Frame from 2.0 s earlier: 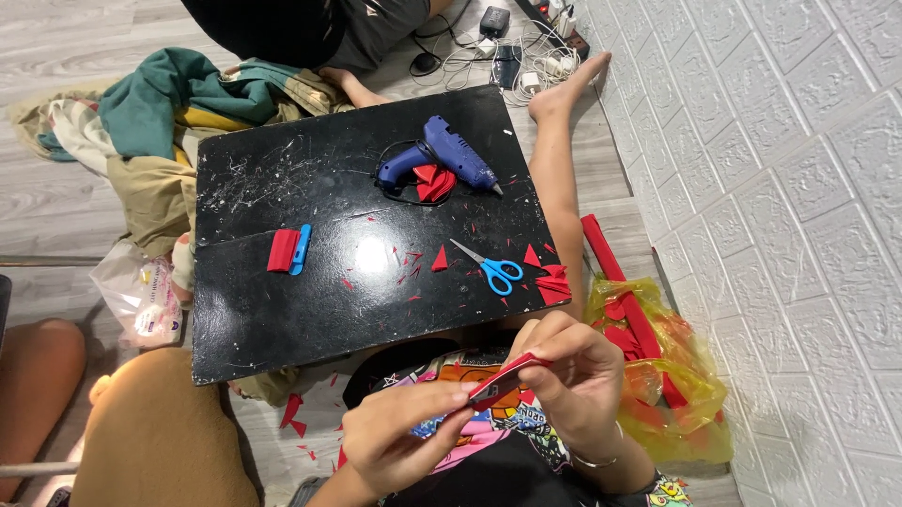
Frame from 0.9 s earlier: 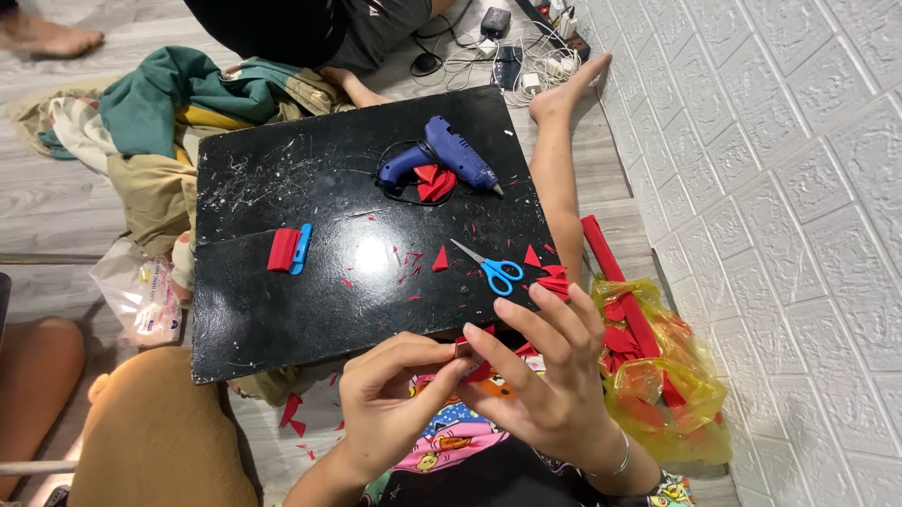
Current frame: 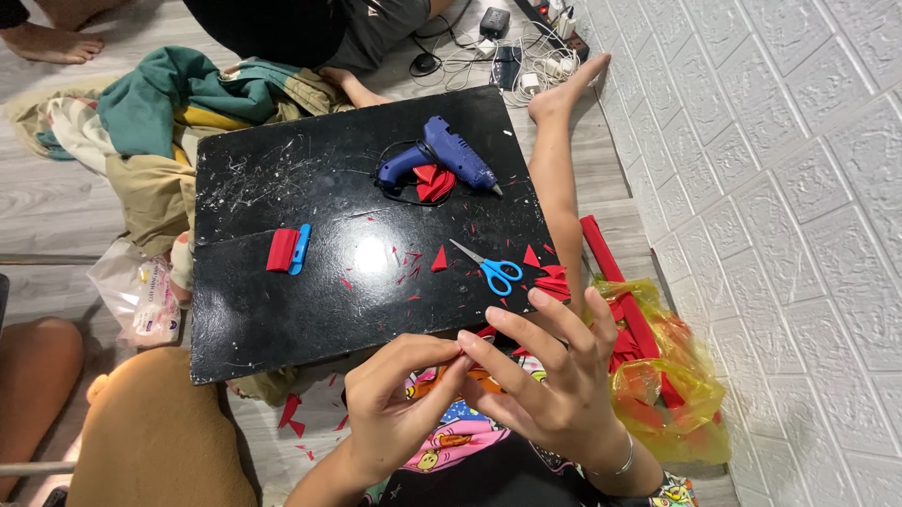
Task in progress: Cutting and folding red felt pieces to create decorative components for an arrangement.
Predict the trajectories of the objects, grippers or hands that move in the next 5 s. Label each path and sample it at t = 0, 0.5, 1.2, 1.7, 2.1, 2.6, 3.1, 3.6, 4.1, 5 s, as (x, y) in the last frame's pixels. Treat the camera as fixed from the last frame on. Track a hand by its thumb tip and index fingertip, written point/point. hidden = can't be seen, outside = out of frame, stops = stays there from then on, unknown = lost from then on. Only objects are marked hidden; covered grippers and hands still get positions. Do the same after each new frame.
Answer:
blue-handled scissors: (489, 266) (489, 266) (489, 266) (486, 271) (489, 266) (490, 269) (507, 368) (485, 409) (487, 409) (488, 402)
folded red felt stack: (465, 348) (469, 351) (462, 366) (435, 350) (440, 374) (421, 363) (424, 349) (437, 346) stops
petal-shaped card template: hidden (469, 361) (462, 371) (418, 355) (423, 381) (401, 369) (402, 358) (419, 354) (420, 353) (422, 360)
left hand: (466, 374)/(461, 346) (457, 377)/(453, 364) (459, 388)/(465, 372) (427, 373)/(423, 352) (431, 394)/(428, 369) (415, 378)/(404, 363) (417, 372)/(402, 364) (429, 371)/(415, 364) stops
right hand: (456, 368)/(461, 339) (476, 387)/(476, 355) (489, 383)/(482, 369) (479, 277)/(483, 266) (502, 276)/(502, 263) (509, 276)/(512, 271) (502, 415)/(487, 353) (472, 457)/(475, 399) (468, 453)/(474, 398) (467, 443)/(478, 404)

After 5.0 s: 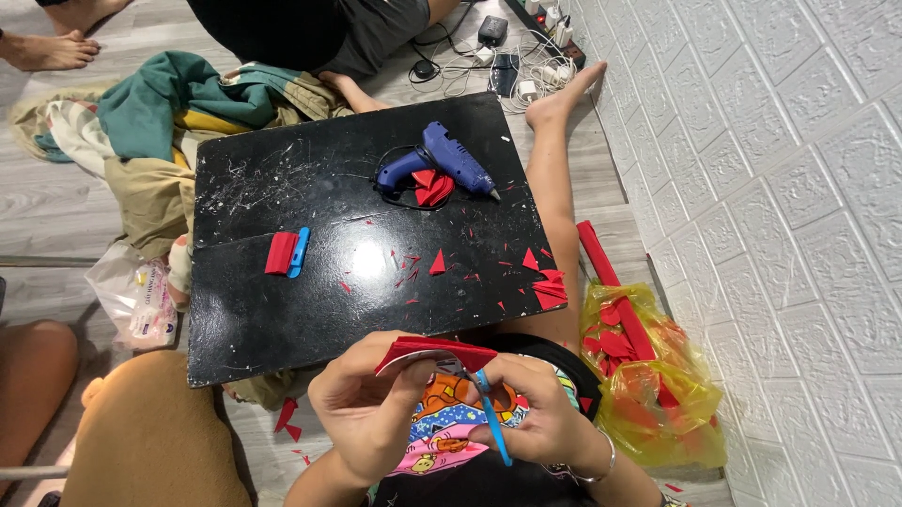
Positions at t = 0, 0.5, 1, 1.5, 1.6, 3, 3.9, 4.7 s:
folded red felt stack: (437, 349) (438, 355) (440, 358) (467, 370) (463, 368) (466, 364) (458, 353) (454, 363)
petal-shaped card template: (421, 359) (422, 365) (424, 366) (451, 380) (447, 378) (456, 374) (449, 366) (451, 373)
left hand: (429, 376)/(415, 362) (434, 381)/(415, 365) (437, 385)/(417, 363) (461, 398)/(447, 374) (459, 398)/(444, 372) (460, 392)/(455, 363) (457, 380)/(453, 356) (462, 394)/(457, 365)
right hand: (465, 442)/(476, 403) (465, 440)/(480, 408) (468, 430)/(481, 402) (478, 445)/(476, 394) (477, 448)/(476, 392) (473, 436)/(472, 382) (464, 425)/(472, 382) (482, 456)/(481, 402)

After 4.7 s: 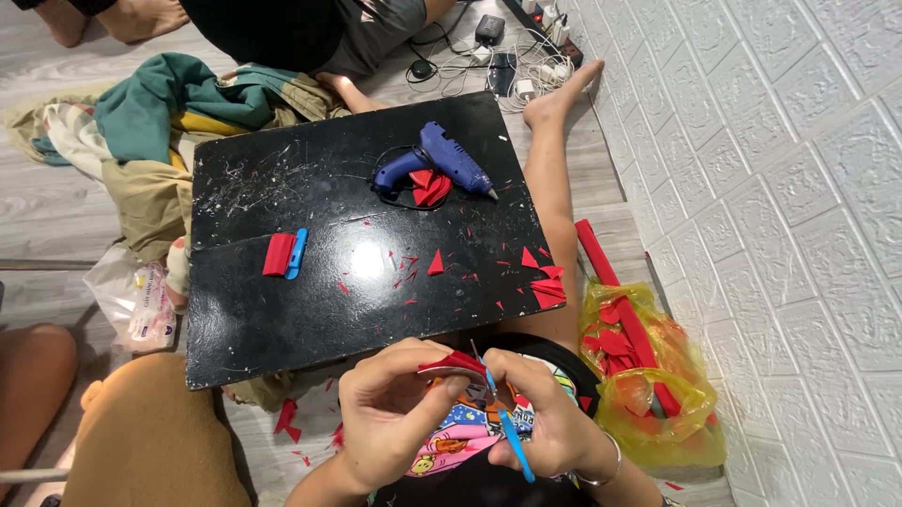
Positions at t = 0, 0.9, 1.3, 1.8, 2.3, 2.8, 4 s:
folded red felt stack: (454, 363) (454, 376) (454, 375) (454, 376) (467, 378) stops
petal-shaped card template: (451, 373) (451, 386) (451, 385) (451, 386) (464, 388) stops
left hand: (462, 395)/(456, 365) (462, 402)/(460, 377) (461, 401)/(457, 376) (461, 405)/(459, 377) (468, 406)/(469, 380) stops
right hand: (482, 456)/(481, 402) (474, 453)/(484, 404) (474, 457)/(480, 403) (467, 437)/(488, 406) (474, 441)/(482, 397) (484, 455)/(494, 404) (486, 437)/(495, 405)

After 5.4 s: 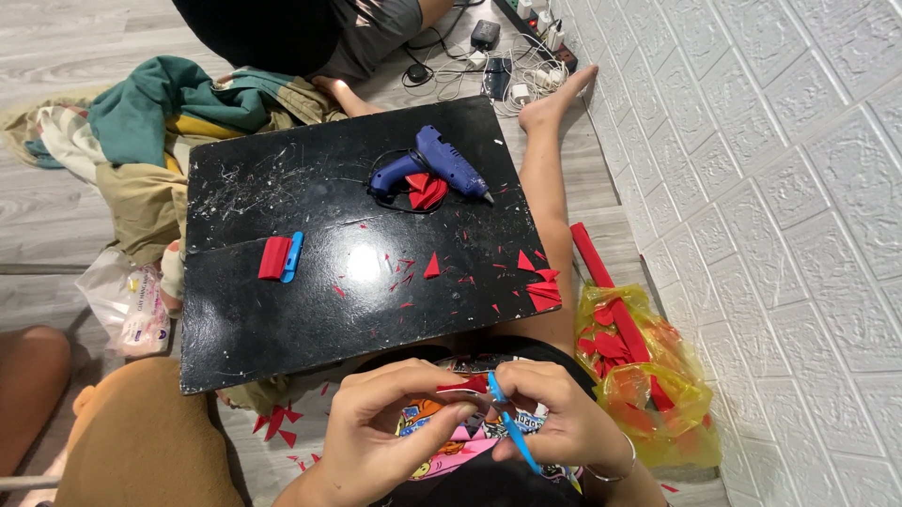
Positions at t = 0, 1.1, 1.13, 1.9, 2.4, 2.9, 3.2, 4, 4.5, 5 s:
blue-handled scissors: (503, 410) (500, 403) (500, 403) (505, 413) (504, 415) (503, 417) (502, 420) (502, 422) (519, 416) (538, 387)
folded red felt stack: (464, 384) (455, 382) (455, 382) (461, 385) (463, 392) (458, 397) (452, 402) (436, 422) (428, 416) (430, 407)
petal-shaped card template: (461, 397) (459, 392) (459, 392) (462, 396) (463, 402) (458, 404) (452, 408) (438, 415) (428, 420) (427, 412)
left hand: (461, 421)/(468, 388) (461, 417)/(466, 387) (461, 417)/(466, 387) (461, 421)/(467, 392) (465, 429)/(470, 401) (457, 433)/(462, 403) (448, 436)/(455, 411) (420, 456)/(432, 438) (421, 446)/(432, 423) (421, 429)/(440, 409)
right hand: (489, 466)/(503, 416) (485, 440)/(497, 416) (485, 439)/(497, 415) (490, 466)/(494, 420) (500, 479)/(511, 419) (501, 472)/(522, 426) (501, 468)/(518, 429) (521, 447)/(531, 427) (520, 453)/(537, 421) (509, 421)/(517, 382)

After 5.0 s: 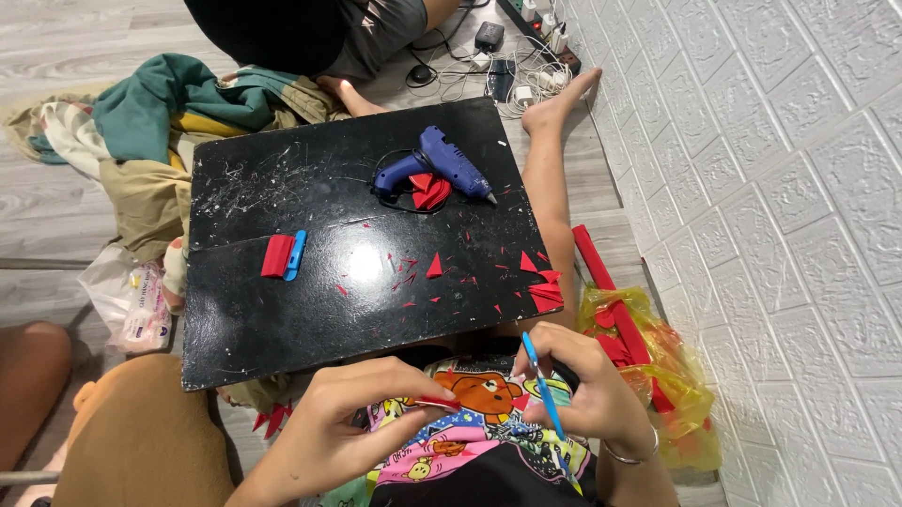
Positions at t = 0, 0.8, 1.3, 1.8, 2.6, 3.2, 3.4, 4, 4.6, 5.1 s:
blue-handled scissors: (541, 383) (486, 338) (570, 364) (570, 409) (509, 409) (504, 408) (504, 407) (473, 299) (459, 280) (470, 276)
folded red felt stack: (435, 401) (447, 359) (445, 371) (450, 384) (416, 363) (418, 363) (420, 362) (378, 324) (434, 293) (461, 295)
petal-shaped card template: (433, 406) (430, 364) (417, 375) (421, 394) hidden hidden hidden (370, 335) (423, 299) (433, 300)
left hand: (426, 423)/(445, 403) (434, 367)/(446, 332) (424, 393)/(434, 348) (435, 393)/(443, 368) (411, 380)/(410, 365) (412, 380)/(415, 365) (412, 378)/(418, 362) (372, 344)/(370, 313) (420, 304)/(423, 289) (429, 302)/(433, 296)
right hand: (513, 417)/(521, 378) (483, 362)/(484, 360) (498, 397)/(520, 381) (484, 422)/(513, 407) (511, 438)/(534, 425) (515, 435)/(529, 421) (514, 431)/(528, 418) (482, 319)/(498, 318) (464, 297)/(457, 291) (467, 301)/(465, 295)

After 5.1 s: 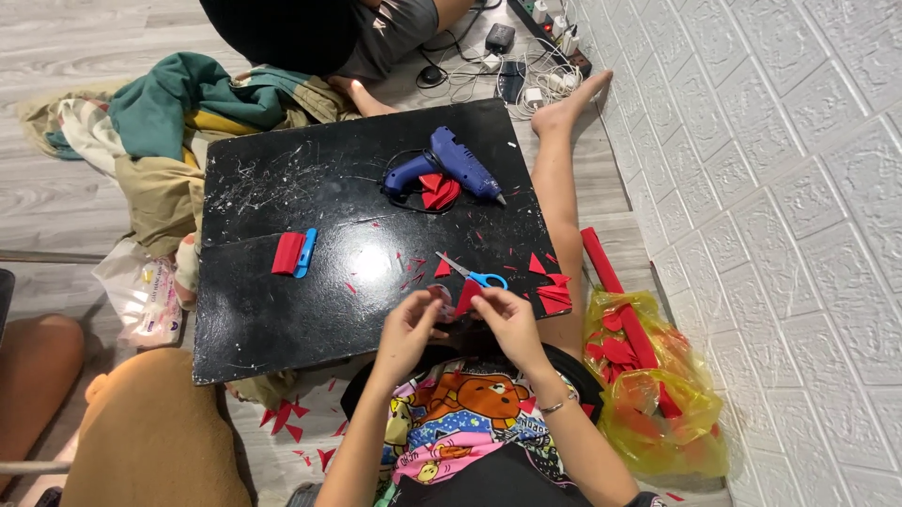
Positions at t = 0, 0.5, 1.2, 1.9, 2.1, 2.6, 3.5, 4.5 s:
folded red felt stack: (468, 296) (486, 298) (498, 384) (491, 414) (494, 421) (503, 417) (506, 423) (508, 424)
petal-shaped card template: (440, 300) (406, 262) stops
left hand: (436, 302)/(440, 296) (467, 332)/(468, 299) (479, 415)/(482, 382) (477, 434)/(486, 409) (479, 441)/(490, 410) (499, 460)/(491, 390) (506, 461)/(498, 388) (508, 457)/(504, 392)
right hand: (474, 301)/(472, 296) (491, 313)/(492, 306) (491, 415)/(509, 386) (498, 427)/(520, 408) (499, 431)/(522, 402) (512, 425)/(529, 379) (516, 430)/(532, 382) (517, 432)/(533, 386)

